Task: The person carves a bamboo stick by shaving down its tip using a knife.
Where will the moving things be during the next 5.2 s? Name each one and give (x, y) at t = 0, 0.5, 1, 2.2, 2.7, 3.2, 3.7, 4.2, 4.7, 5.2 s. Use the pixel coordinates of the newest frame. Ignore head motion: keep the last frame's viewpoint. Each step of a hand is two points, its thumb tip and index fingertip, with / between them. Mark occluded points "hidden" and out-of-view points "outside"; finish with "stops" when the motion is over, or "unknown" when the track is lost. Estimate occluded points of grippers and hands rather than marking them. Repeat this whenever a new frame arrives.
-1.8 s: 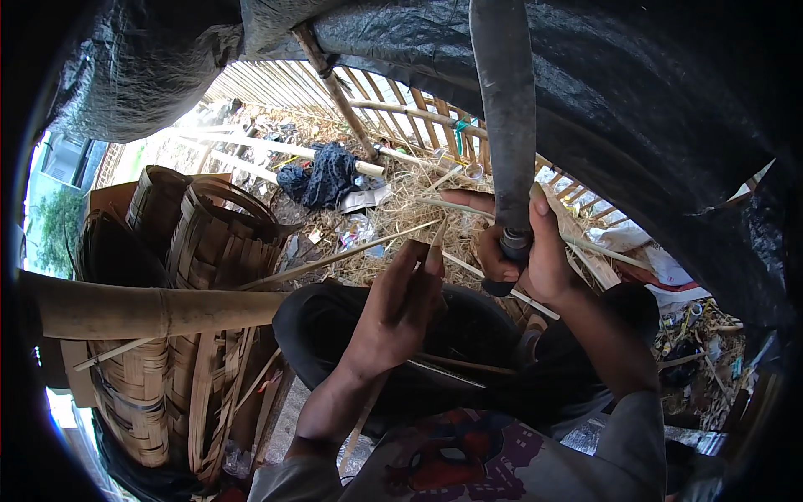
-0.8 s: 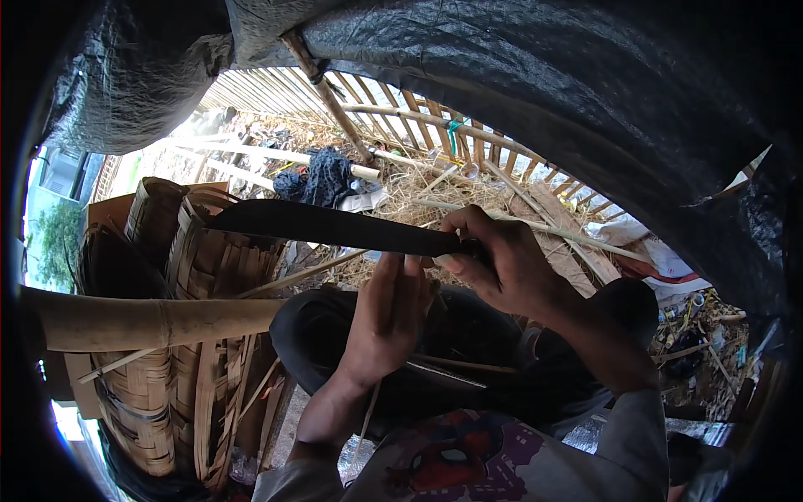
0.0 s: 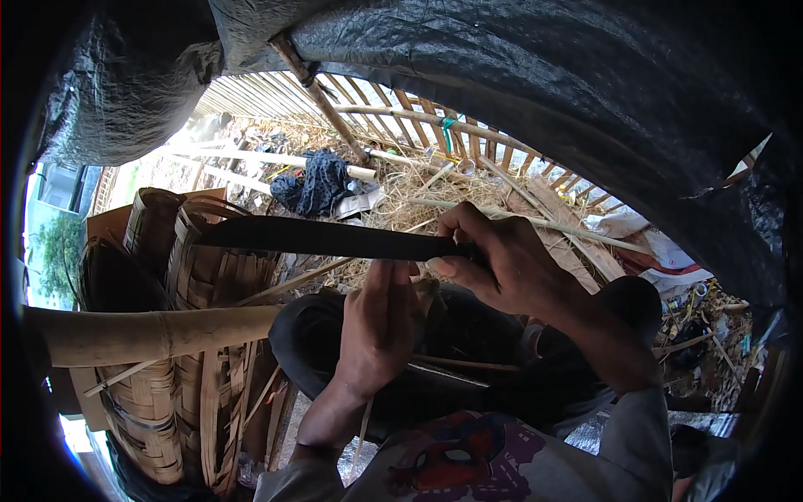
large machete-style knife: (354, 241) (361, 247) (369, 249) (377, 254) (373, 254) (379, 258) (405, 253) (383, 259) (395, 282) (403, 216)
thin pointed bamboo stick: (368, 414) (367, 418) (360, 435) (366, 437) hidden hidden hidden hidden hidden (381, 411)
left hand: (402, 270)/(408, 256) (411, 283)/(404, 251) (407, 274)/(414, 262) (414, 280)/(417, 278) (420, 284)/(420, 274) (446, 302)/(441, 271) (443, 293)/(440, 267) (446, 309)/(444, 284) (423, 304)/(426, 289) (428, 300)/(422, 274)
right hand: (437, 265)/(454, 236) (449, 266)/(461, 239) (449, 266)/(463, 241) (459, 267)/(473, 242) (454, 270)/(474, 243) (465, 282)/(485, 250) (479, 278)/(499, 244) (447, 290)/(476, 249) (472, 310)/(502, 254) (494, 271)/(490, 263)

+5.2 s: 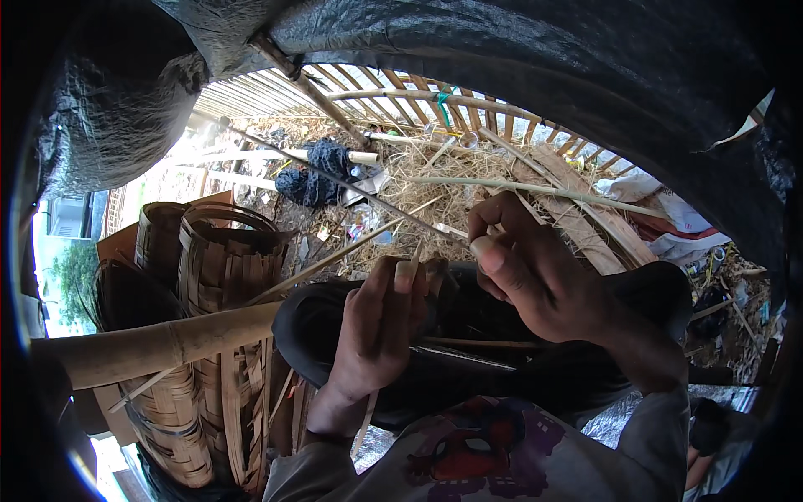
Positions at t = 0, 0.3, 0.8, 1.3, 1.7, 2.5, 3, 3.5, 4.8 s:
large machete-style knife: (374, 200) (348, 237) (350, 261) (354, 264) (349, 241) (405, 256) (398, 269) (394, 267) (403, 264)
thin pointed bamboo stick: (369, 408) (373, 410) (366, 423) (365, 425) (377, 417) (382, 423) (371, 424) (377, 421) (385, 421)
left hand: (413, 288)/(404, 260) (409, 281)/(405, 245) (415, 293)/(415, 252) (402, 288)/(405, 252) (398, 279)/(381, 230) (426, 301)/(428, 270) (419, 311)/(420, 295) (419, 307)/(415, 289) (411, 304)/(408, 290)
right hand: (480, 252)/(478, 242) (452, 280)/(465, 244) (446, 287)/(470, 242) (447, 288)/(471, 234) (436, 285)/(455, 237) (465, 299)/(487, 270) (452, 312)/(477, 288) (448, 312)/(473, 284) (463, 317)/(486, 277)

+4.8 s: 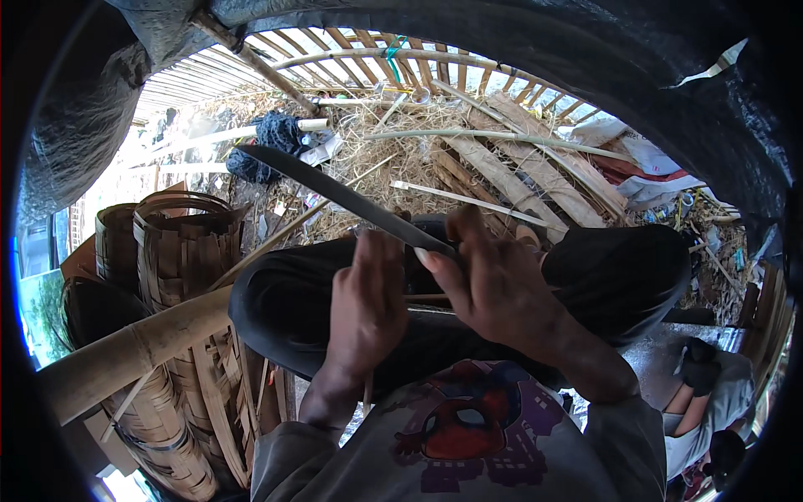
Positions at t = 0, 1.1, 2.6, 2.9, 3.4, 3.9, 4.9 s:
large machete-style knife: (364, 208) (451, 118) (381, 210) (370, 214) (372, 205) (407, 98) (423, 80)
thin pointed bamboo stick: (369, 392) (365, 394) hidden (410, 244) (409, 243) (346, 227) (371, 238)
left hand: (379, 251)/(373, 235) (448, 277)/(446, 268) (419, 275)/(419, 248) (414, 273)/(415, 255) (408, 261)/(409, 255) (353, 249)/(364, 255) (377, 257)/(390, 265)
right hand: (438, 260)/(459, 214) (514, 202)/(497, 218) (459, 283)/(472, 255) (475, 268)/(473, 240) (474, 240)/(471, 219) (427, 208)/(427, 187) (383, 236)/(371, 219)

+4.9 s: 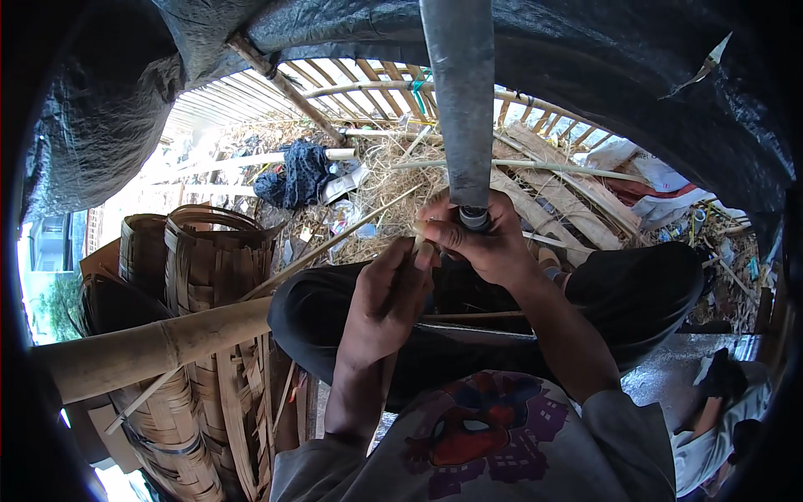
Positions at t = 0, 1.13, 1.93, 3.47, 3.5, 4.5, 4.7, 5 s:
large machete-style knife: (464, 107) (387, 243) (376, 206) (362, 256) (361, 258) (376, 280) (386, 241) (487, 118)
thin pointed bamboo stick: (418, 241) (387, 391) (417, 232) (418, 361) (417, 362) (408, 378) (404, 385) (418, 248)
left hand: (423, 256)/(433, 266) (429, 260)/(438, 254) (420, 254)/(417, 228) (415, 251)/(424, 273) (420, 252)/(425, 279) (429, 264)/(443, 277) (427, 252)/(434, 266) (416, 267)/(423, 274)
right hand: (432, 235)/(421, 221) (462, 243)/(474, 214) (464, 224)/(476, 212) (453, 248)/(455, 223) (454, 252)/(455, 227) (460, 259)/(465, 235) (457, 238)/(467, 214) (525, 147)/(534, 153)

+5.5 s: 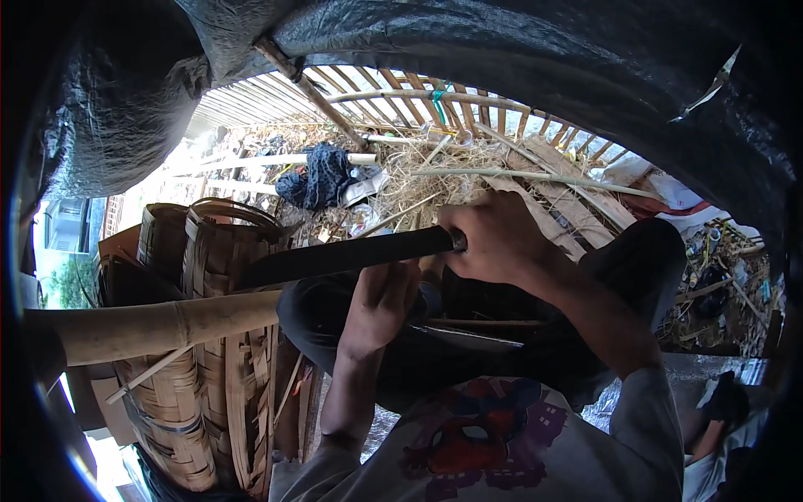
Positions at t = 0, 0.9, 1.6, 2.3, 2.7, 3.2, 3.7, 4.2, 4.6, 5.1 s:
large machete-style knife: (370, 251) (361, 301) (498, 135) (360, 289) (467, 127) (376, 277) (356, 273) (485, 92) (361, 229) (354, 247)
thin pointed bamboo stick: (407, 255) (382, 266) (405, 279) (376, 353) (399, 308) (369, 357) (376, 363) (391, 245) (373, 369) (372, 309)
left hand: (412, 271)/(414, 250) (411, 287)/(417, 280) (394, 281)/(392, 319) (404, 267)/(423, 280) (405, 268)/(408, 305) (392, 265)/(416, 289) (413, 277)/(420, 277) (385, 253)/(395, 256) (386, 258)/(394, 237) (405, 257)/(409, 238)
right hand: (444, 253)/(451, 231) (439, 263)/(442, 240) (488, 142)/(503, 145) (437, 248)/(442, 232) (470, 153)/(488, 144) (456, 242)/(456, 217) (436, 263)/(443, 235) (496, 140)/(510, 148) (437, 246)/(447, 228) (423, 244)/(439, 232)

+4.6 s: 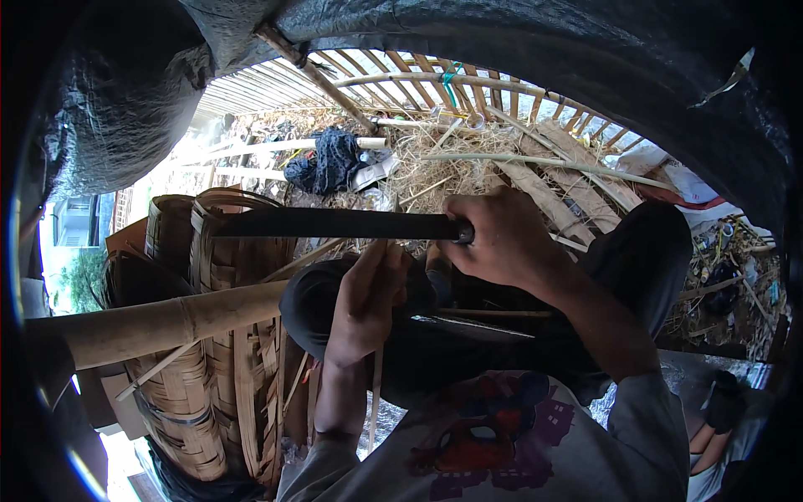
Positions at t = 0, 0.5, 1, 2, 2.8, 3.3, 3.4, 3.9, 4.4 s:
large machete-style knife: (364, 225) (358, 242) (401, 139) (466, 127) (383, 106) (354, 151) (360, 134) (356, 212) (376, 238)
thin pointed bamboo stick: (378, 370) (376, 309) (376, 246) (392, 269) (395, 238) (395, 241) (396, 242) (398, 253) (419, 252)
left hand: (390, 255)/(398, 233) (410, 254)/(415, 233) (376, 246)/(380, 214) (405, 263)/(404, 260) (403, 254)/(419, 258) (404, 259)/(417, 260) (404, 257)/(416, 258) (395, 248)/(418, 240) (427, 268)/(419, 232)
right hand: (444, 242)/(455, 223) (429, 238)/(446, 225) (467, 188)/(481, 187) (497, 161)/(514, 160) (437, 219)/(411, 159) (431, 244)/(398, 193) (429, 240)/(401, 189) (441, 233)/(446, 205) (453, 237)/(468, 216)

